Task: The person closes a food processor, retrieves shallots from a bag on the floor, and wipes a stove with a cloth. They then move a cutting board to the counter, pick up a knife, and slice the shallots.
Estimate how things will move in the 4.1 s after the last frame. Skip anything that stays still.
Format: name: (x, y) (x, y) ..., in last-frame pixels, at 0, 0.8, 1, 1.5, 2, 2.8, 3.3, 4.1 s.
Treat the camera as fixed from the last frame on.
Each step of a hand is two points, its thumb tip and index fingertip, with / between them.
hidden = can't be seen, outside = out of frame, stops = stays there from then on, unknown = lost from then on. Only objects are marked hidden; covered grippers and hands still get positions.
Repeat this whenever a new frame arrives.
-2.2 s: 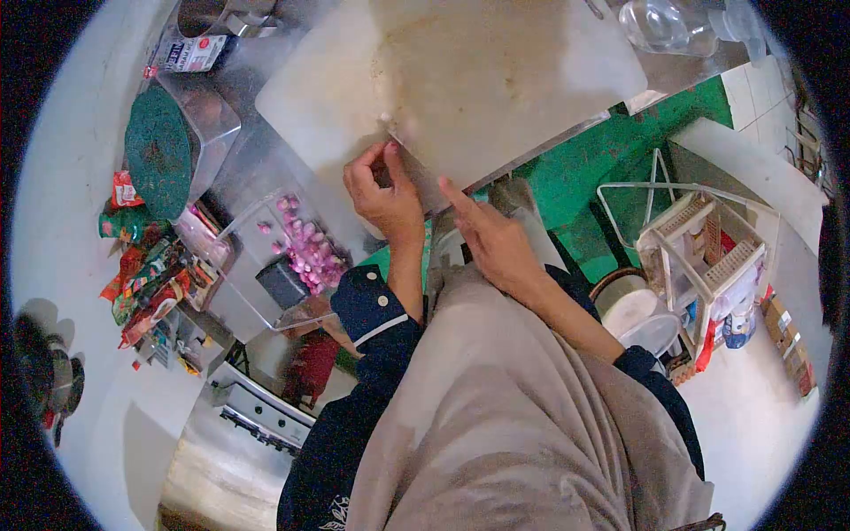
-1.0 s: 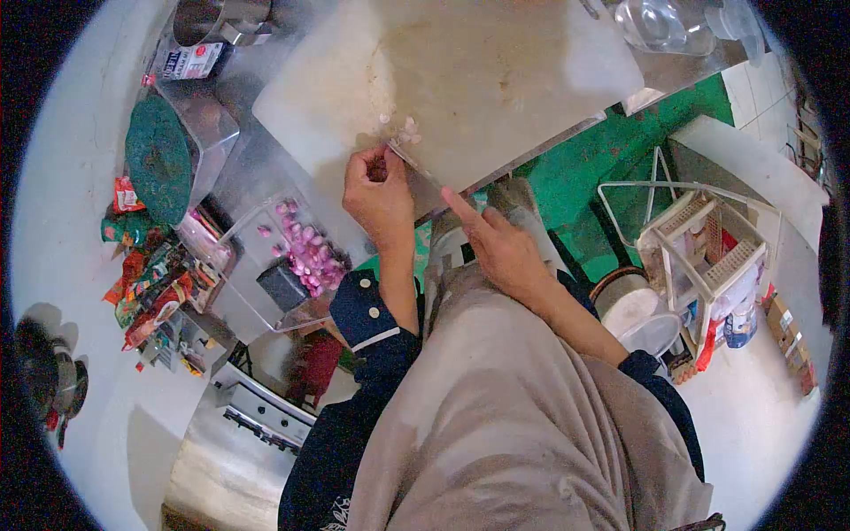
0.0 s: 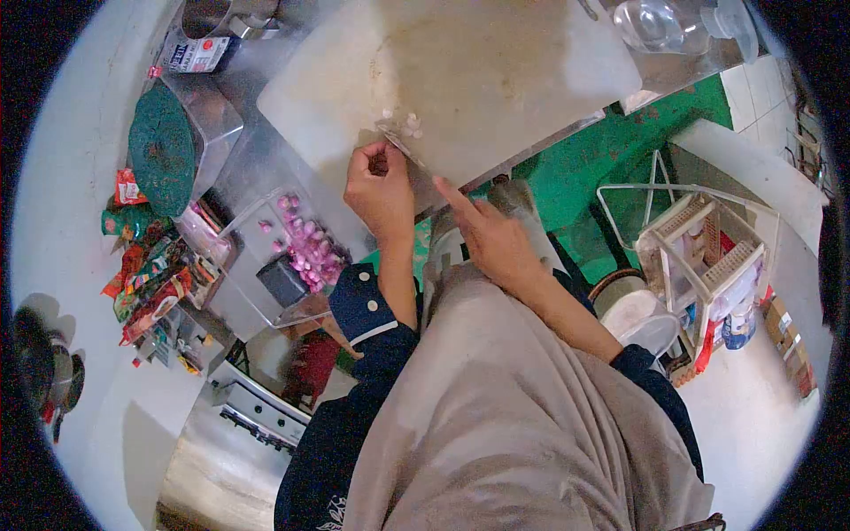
red-handled kitchen knife: (424, 167) (435, 182) (420, 165) (437, 182) stops

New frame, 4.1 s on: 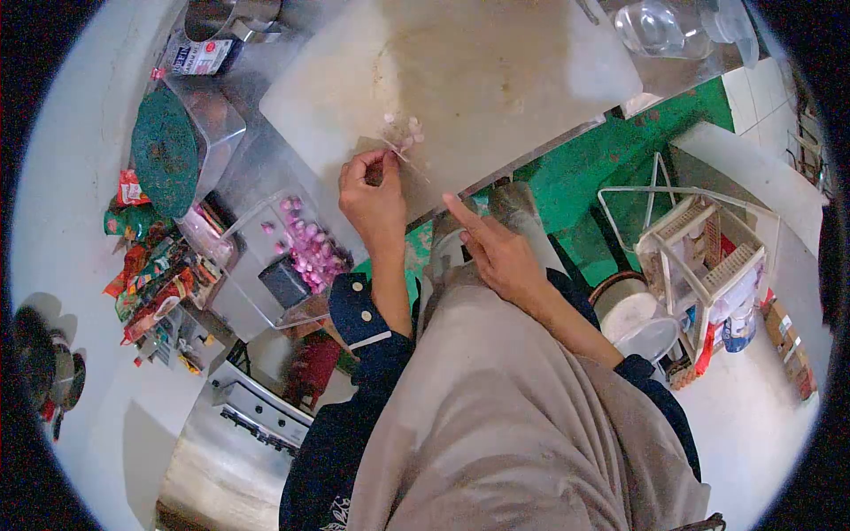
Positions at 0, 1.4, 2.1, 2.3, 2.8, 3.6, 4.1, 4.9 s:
red-handled kitchen knife: (436, 187) (436, 190) (438, 190) (434, 190) (423, 178) (431, 185) (437, 188) (453, 162)
right hand: (467, 239)/(453, 197) (469, 238)/(451, 197) (472, 237)/(455, 197) (470, 240)/(450, 198) (464, 231)/(443, 189) (467, 230)/(447, 190) (477, 233)/(456, 192) (485, 220)/(472, 179)

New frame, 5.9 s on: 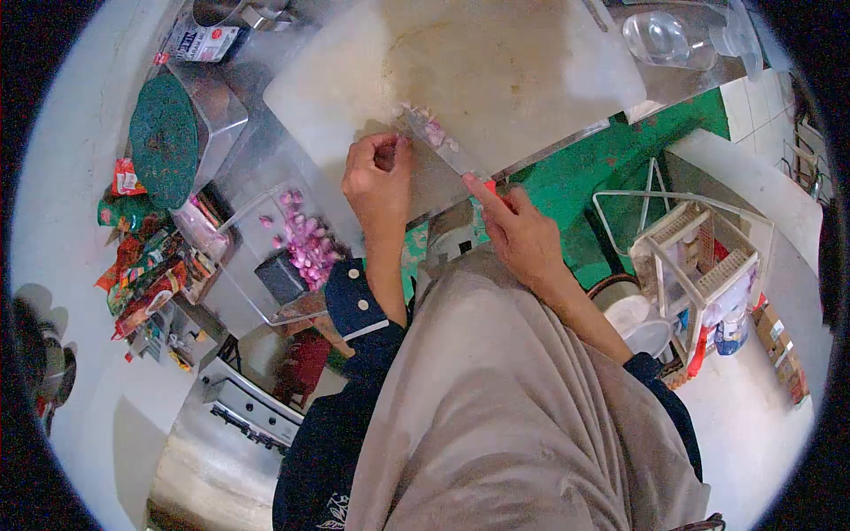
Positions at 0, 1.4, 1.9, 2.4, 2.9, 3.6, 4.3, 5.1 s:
red-handled kitchen knife: (460, 161) (439, 168) (435, 170) (446, 174) (430, 161) (426, 161) (441, 173) (436, 170)
right hand: (490, 220)/(470, 181) (472, 223)/(455, 179) (473, 226)/(451, 180) (478, 225)/(460, 184) (471, 216)/(448, 175) (469, 214)/(444, 174) (478, 220)/(454, 180) (475, 218)/(451, 177)

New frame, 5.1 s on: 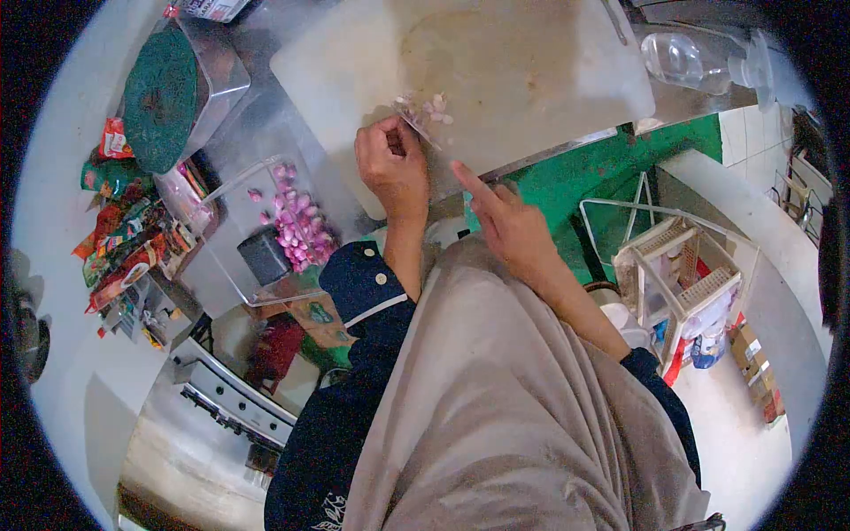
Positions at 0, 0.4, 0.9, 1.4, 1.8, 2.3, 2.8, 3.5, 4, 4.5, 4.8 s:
red-handled kitchen knife: (444, 155) (457, 165) (440, 151) (475, 147) (477, 142) (490, 160) (512, 187) (462, 148) (489, 141) (466, 144) (512, 141)
left hand: (401, 127)/(399, 126) (402, 127)/(397, 127) (402, 128)/(398, 128) (405, 153)/(397, 123) (449, 178)/(496, 143) (425, 154)/(467, 123) (408, 163)/(445, 116) (341, 205)/(327, 171) (240, 258)/(229, 241) (252, 202)/(243, 195) (256, 212)/(247, 195)
right hand: (478, 209)/(459, 164) (488, 217)/(474, 177) (475, 205)/(457, 159) (508, 211)/(504, 162) (505, 203)/(521, 155) (517, 215)/(533, 166) (548, 242)/(560, 198) (492, 191)/(490, 168) (526, 171)/(519, 145) (509, 183)/(502, 155) (535, 189)/(527, 165)

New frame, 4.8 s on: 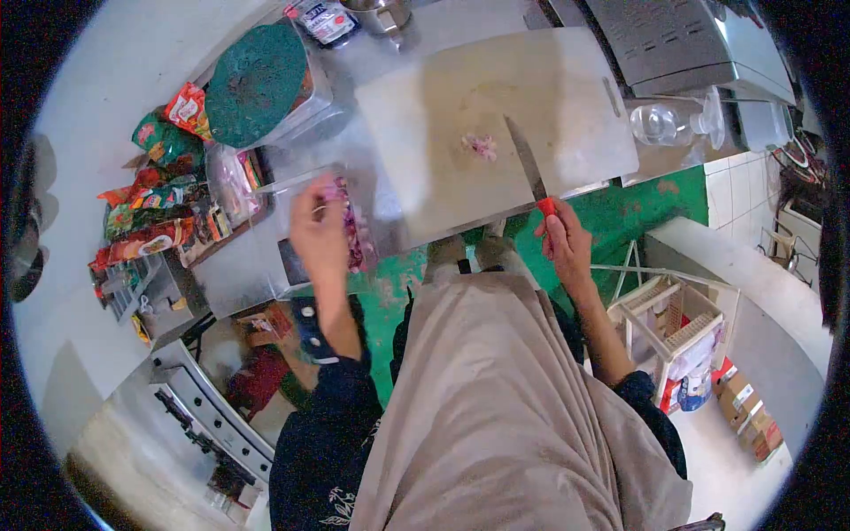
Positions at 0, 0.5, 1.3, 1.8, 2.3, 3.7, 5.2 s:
red-handled kitchen knife: (535, 181) (499, 194) (473, 193) (472, 191) (475, 198) (480, 203) (482, 203)
peeled purple shallot: (332, 192) (456, 176) stops
left hand: (338, 195)/(335, 179) (457, 179)/(455, 173) stops
right hand: (550, 215)/(544, 200) (520, 230)/(518, 202) (498, 251)/(486, 206) (493, 245)/(484, 203) (498, 251)/(488, 209) (501, 253)/(496, 211) (501, 250)/(496, 212)

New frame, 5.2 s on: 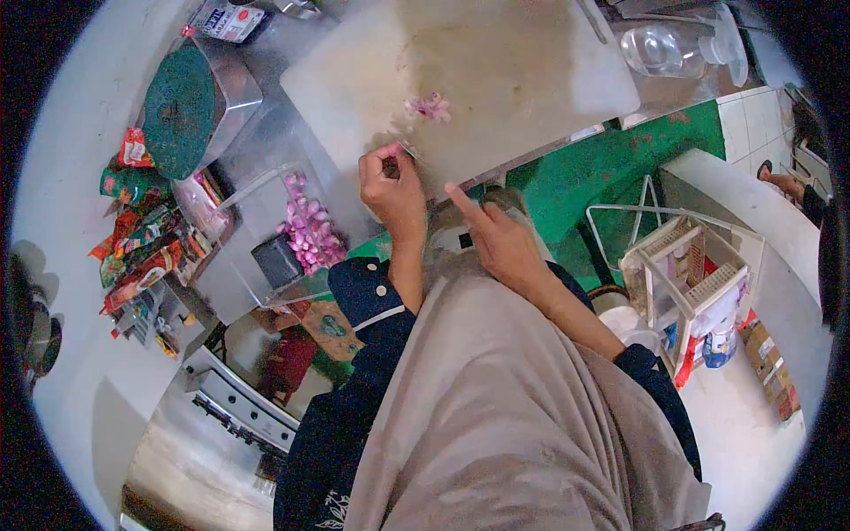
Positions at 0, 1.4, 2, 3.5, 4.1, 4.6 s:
red-handled kitchen knife: (438, 178) (443, 179) (425, 164) (424, 165) (438, 183) (446, 186)

